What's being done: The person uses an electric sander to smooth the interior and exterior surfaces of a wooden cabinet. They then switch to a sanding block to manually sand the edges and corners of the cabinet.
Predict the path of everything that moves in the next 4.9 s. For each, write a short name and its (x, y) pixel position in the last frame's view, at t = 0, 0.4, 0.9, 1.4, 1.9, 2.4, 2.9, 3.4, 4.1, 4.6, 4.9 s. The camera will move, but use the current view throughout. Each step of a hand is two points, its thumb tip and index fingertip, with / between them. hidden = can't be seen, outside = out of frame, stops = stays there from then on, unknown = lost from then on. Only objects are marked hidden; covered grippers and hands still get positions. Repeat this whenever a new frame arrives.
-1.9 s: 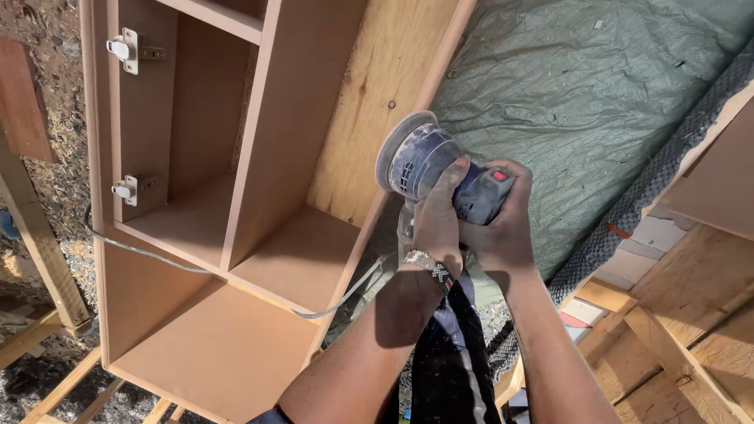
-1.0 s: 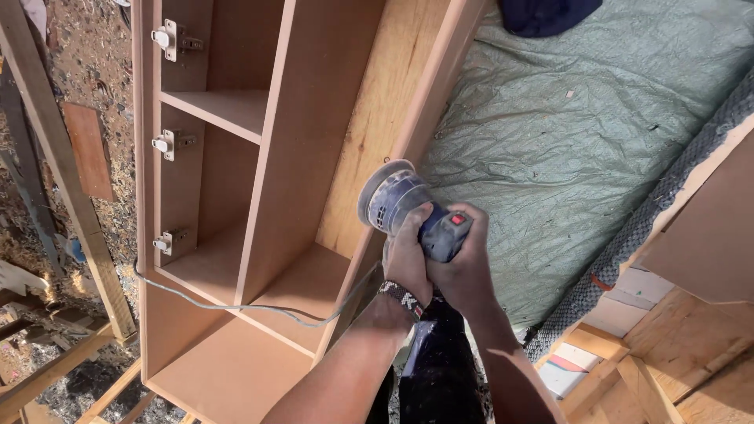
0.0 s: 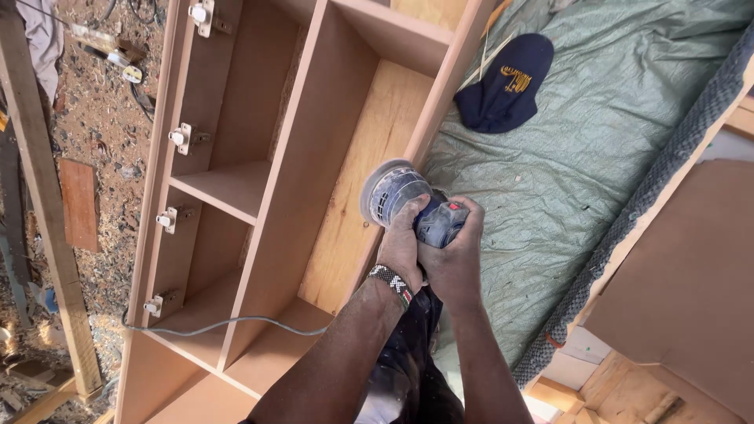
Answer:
blue electric orbital sander: (408, 205) (492, 58) outside outside outside outside (425, 201) (373, 332) (364, 340) (367, 325) (380, 299)
left hand: (442, 192)/(432, 203) (538, 19)/(502, 75) outside outside outside outside (452, 203)/(444, 220) (421, 361)/(380, 351) (379, 337)/(388, 355) (391, 316)/(390, 319) (410, 290)/(402, 292)
right hand: (412, 234)/(456, 197) (501, 89)/(549, 50) outside outside outside outside (445, 219)/(479, 199) (396, 337)/(407, 323) (379, 344)/(389, 335) (388, 333)/(396, 319) (408, 306)/(418, 296)

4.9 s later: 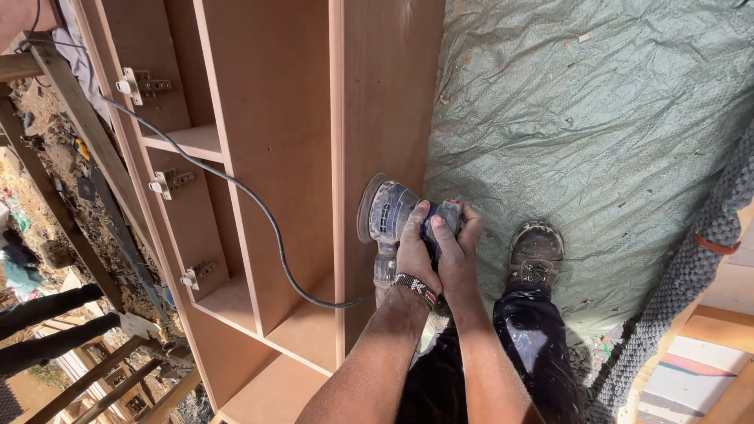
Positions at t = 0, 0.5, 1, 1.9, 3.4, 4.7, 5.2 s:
blue electric orbital sander: (403, 218) (424, 170) (441, 133) (442, 118) outside outside outside
left hand: (438, 196)/(438, 208) (452, 156)/(448, 167) (465, 117)/(449, 154) (471, 104)/(456, 138) outside outside outside
right hand: (438, 217)/(458, 206) (449, 164)/(476, 165) (458, 109)/(479, 127) (464, 108)/(484, 125) outside outside outside

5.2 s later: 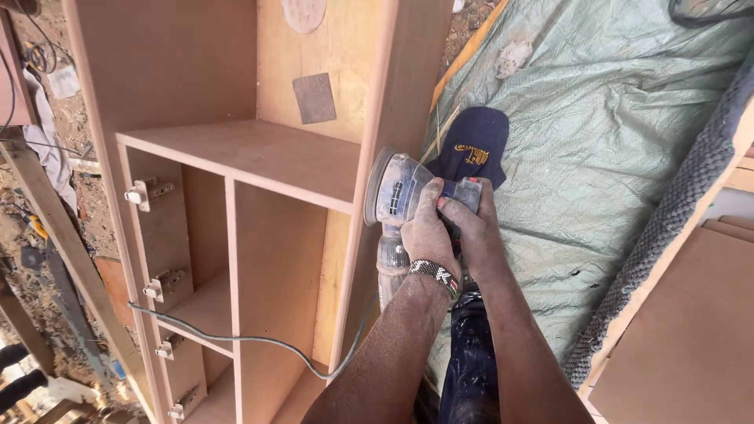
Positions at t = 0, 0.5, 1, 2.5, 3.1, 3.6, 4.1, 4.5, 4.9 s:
blue electric orbital sander: (412, 196) (375, 345) (415, 204) outside (374, 373) (376, 362) (382, 343) (389, 322) (389, 332)
left hand: (448, 176)/(446, 196) (393, 344)/(401, 341) (447, 188)/(442, 197) outside (388, 372)/(395, 364) (408, 349)/(408, 344) (405, 337)/(401, 345) (409, 324)/(411, 313) (406, 330)/(406, 328)
right hand: (438, 198)/(456, 189) (402, 352)/(412, 340) (441, 211)/(454, 202) outside (387, 376)/(401, 359) (388, 362)/(401, 352) (396, 342)/(404, 340) (408, 319)/(410, 316) (405, 330)/(403, 330)

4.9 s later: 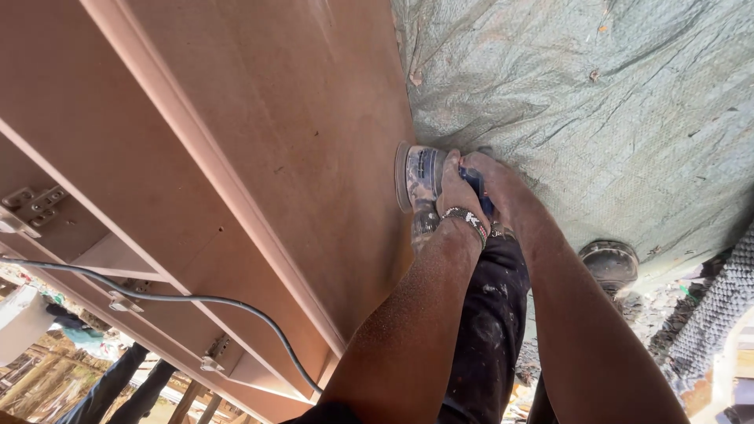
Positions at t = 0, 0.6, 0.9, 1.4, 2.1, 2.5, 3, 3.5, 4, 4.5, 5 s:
blue electric orbital sander: (434, 179) (433, 146) (427, 131) (423, 129) (427, 242) (393, 252) (445, 381) (424, 321) (444, 402) (451, 395) outside
left hand: (459, 159)/(463, 166) (455, 113)/(463, 149) (453, 93)/(462, 130) (456, 110)/(467, 120) (450, 207)/(450, 213) (446, 238)/(435, 198) (474, 373)/(473, 361) (452, 336)/(467, 310) (473, 400)/(469, 376) outside/(474, 421) outside
right hand: (457, 162)/(459, 170) (454, 124)/(455, 135) (450, 111)/(453, 120) (453, 110)/(454, 122) (453, 229)/(470, 225) (434, 249)/(426, 234) (459, 384)/(474, 366) (451, 311)/(465, 288) (465, 403)/(480, 384) (493, 379)/(491, 371) outside

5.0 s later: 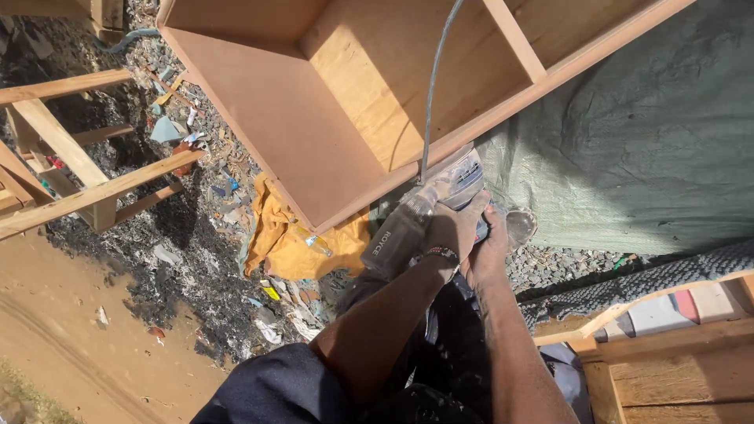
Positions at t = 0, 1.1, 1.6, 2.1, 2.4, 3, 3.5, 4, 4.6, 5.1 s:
blue electric orbital sander: (454, 194) (286, 260) (283, 249) (262, 228) (187, 132) (114, 56) outside outside outside outside
grey power cord: (432, 82) (432, 82) (432, 82) (398, 116) (319, 97) (269, 60) (275, 23) outside outside outside
left hand: (488, 205)/(465, 225) (284, 274)/(297, 276) (267, 189)/(263, 210) (273, 133)/(282, 139) (143, 78)/(166, 86) outside outside outside outside outside
right hand: (478, 204)/(467, 197) (294, 284)/(306, 283) (260, 253)/(309, 254) (249, 231)/(289, 238) (173, 109)/(215, 123) (93, 61)/(134, 60) outside outside outside outside

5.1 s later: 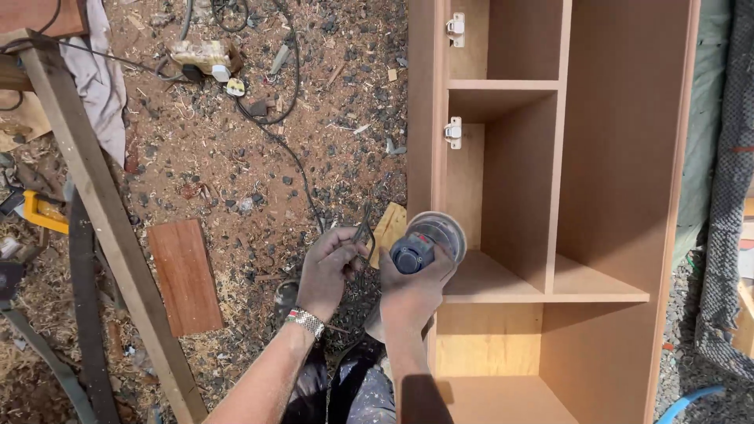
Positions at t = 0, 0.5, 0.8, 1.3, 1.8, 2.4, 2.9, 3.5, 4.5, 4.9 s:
blue electric orbital sander: (426, 245) (402, 99) outside outside outside outside outside outside outside outside
grey power cord: (358, 236) (267, 37) outside outside outside outside outside outside outside outside
left hand: (349, 246)/(361, 235) (281, 55)/(282, 47) outside outside outside outside outside outside outside outside
right hand: (382, 254)/(432, 248) (363, 116)/(411, 100) outside outside outside outside outside outside outside outside

